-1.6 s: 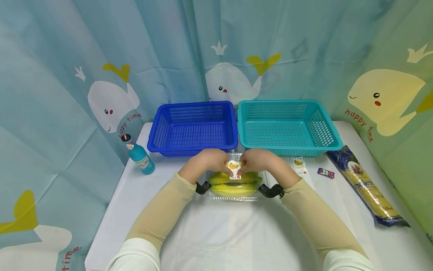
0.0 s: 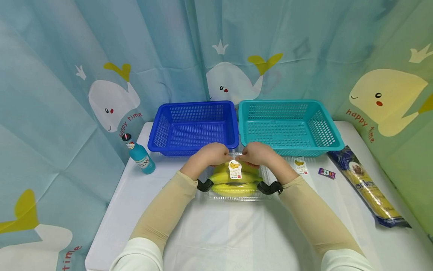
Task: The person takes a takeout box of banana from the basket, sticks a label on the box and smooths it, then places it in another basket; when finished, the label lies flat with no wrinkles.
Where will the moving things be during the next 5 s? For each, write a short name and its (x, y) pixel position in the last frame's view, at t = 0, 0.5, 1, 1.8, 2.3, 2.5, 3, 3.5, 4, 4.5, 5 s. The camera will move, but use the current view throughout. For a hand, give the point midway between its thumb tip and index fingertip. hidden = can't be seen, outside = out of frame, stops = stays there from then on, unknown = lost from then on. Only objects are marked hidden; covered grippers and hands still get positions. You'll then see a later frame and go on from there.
clear plastic takeout box of bananas: (235, 179) (235, 179) (235, 179) (235, 179) (237, 179) (237, 178) (238, 179) (241, 176) (248, 163) (257, 146) (265, 136)
left hand: (236, 161) (230, 153) (211, 155) (211, 157) (214, 159) (214, 159) (215, 160) (216, 156) (221, 141) (229, 125) (234, 117)
right hand: (251, 163) (257, 159) (272, 158) (274, 160) (273, 162) (273, 161) (273, 161) (277, 157) (287, 143) (297, 126) (310, 121)

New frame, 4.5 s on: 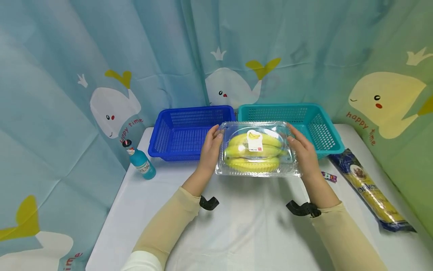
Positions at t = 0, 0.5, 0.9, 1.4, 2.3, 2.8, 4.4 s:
clear plastic takeout box of bananas: (256, 150) (264, 139) (268, 134) (274, 128) (275, 126) (280, 129) (281, 134)
left hand: (228, 129) (233, 121) (237, 118) (244, 115) (254, 116) (263, 117) (267, 122)
right hand: (296, 129) (309, 124) (315, 121) (319, 116) (313, 110) (316, 110) (314, 117)

